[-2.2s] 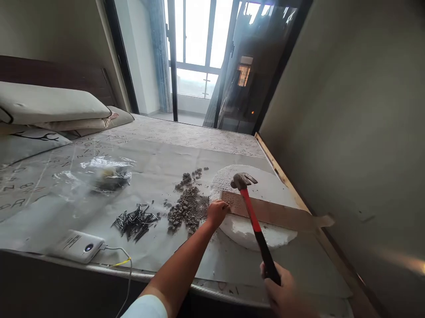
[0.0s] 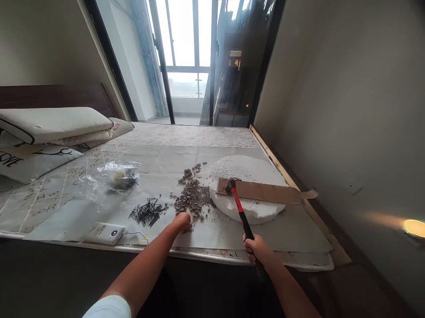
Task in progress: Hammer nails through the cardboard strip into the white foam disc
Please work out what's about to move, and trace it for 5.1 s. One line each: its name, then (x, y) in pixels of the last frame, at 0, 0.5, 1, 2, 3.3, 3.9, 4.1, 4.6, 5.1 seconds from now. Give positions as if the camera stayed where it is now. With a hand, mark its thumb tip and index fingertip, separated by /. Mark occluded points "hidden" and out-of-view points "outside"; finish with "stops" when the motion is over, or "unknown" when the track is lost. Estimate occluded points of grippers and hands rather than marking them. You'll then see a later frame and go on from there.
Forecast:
red and black claw hammer: (241, 212) (241, 210) (247, 205) (239, 203) (243, 200) (242, 202) (242, 201) (240, 203) (245, 201)
small metal nail: hidden (208, 196) (224, 185) (226, 187) stops
right hand: (244, 243)/(245, 239) (246, 241)/(244, 236) (250, 237)/(249, 233) stops

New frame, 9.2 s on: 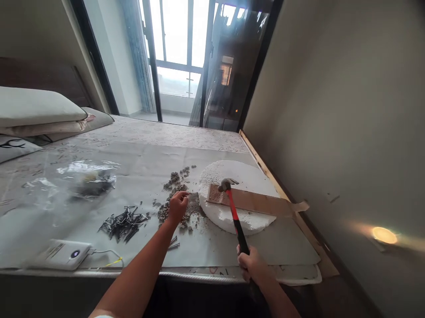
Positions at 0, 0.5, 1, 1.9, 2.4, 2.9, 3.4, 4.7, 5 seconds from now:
red and black claw hammer: (236, 218) (243, 225) (251, 221) (248, 219) (245, 218) (247, 218) (247, 219) (242, 217) (239, 218)
right hand: (239, 257)/(239, 251) (246, 262)/(245, 257) (251, 256)/(251, 253) (254, 255)/(252, 251) (251, 258)/(250, 253) (254, 257)/(253, 253) (254, 258)/(253, 254) (252, 263)/(251, 260) (250, 260)/(250, 258)

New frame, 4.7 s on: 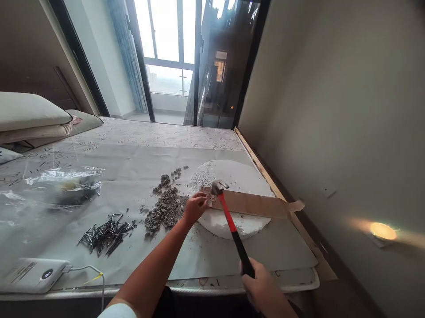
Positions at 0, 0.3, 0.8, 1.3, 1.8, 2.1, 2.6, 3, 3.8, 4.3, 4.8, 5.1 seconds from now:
red and black claw hammer: (232, 226) (229, 227) (235, 235) (239, 231) (244, 224) (243, 224) (238, 226) (232, 226) (229, 228) (238, 231) (242, 234) (246, 231)
small metal nail: hidden hidden hidden (173, 229) (214, 197) (215, 197) (216, 199) (215, 201) hidden hidden hidden hidden
small metal nail: hidden hidden hidden hidden hidden hidden hidden hidden hidden hidden (162, 255) (164, 238)
left hand: (205, 201)/(209, 202) (190, 201)/(195, 197) (159, 253)/(155, 254) (177, 229)/(174, 229) (216, 198)/(215, 203) (216, 198)/(215, 202) (216, 200)/(216, 204) (215, 202)/(215, 206) (192, 203)/(193, 202) (157, 256)/(160, 255) (157, 261)/(158, 263) (164, 243)/(167, 242)
right hand: (242, 281)/(241, 277) (240, 277)/(240, 275) (239, 286)/(238, 277) (243, 278)/(240, 270) (248, 271)/(247, 263) (249, 271)/(248, 265) (245, 274)/(246, 271) (245, 274)/(245, 272) (240, 277)/(240, 273) (239, 277)/(240, 271) (242, 271)/(241, 264) (246, 270)/(245, 264)

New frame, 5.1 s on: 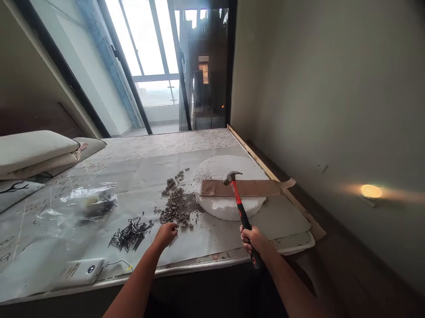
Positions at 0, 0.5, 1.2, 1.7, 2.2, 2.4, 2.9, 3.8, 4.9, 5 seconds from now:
small metal nail: (177, 227) (211, 190) (218, 185) (219, 187) stops
left hand: (178, 231)/(180, 230) (212, 187)/(212, 193) (220, 185)/(218, 193) (219, 187)/(219, 194) (218, 189)/(218, 195) stops

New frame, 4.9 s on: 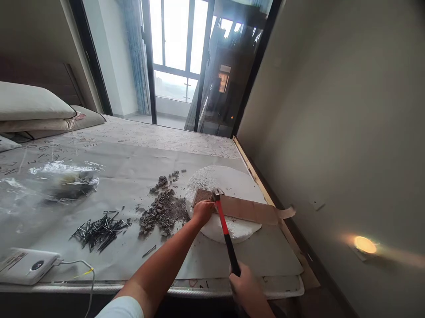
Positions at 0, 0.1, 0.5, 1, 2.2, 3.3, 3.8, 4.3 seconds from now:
red and black claw hammer: (231, 226) (230, 226) (231, 226) (224, 230) (206, 240) (255, 223) (247, 222) (244, 222)
small metal nail: hidden hidden hidden hidden hidden (202, 202) (218, 197) (218, 198)
left hand: (213, 204)/(214, 211) (214, 204)/(215, 211) (208, 203)/(213, 201) (188, 208)/(192, 205) (149, 247)/(153, 246) (204, 204)/(202, 203) (220, 197)/(218, 202) (219, 199)/(218, 203)

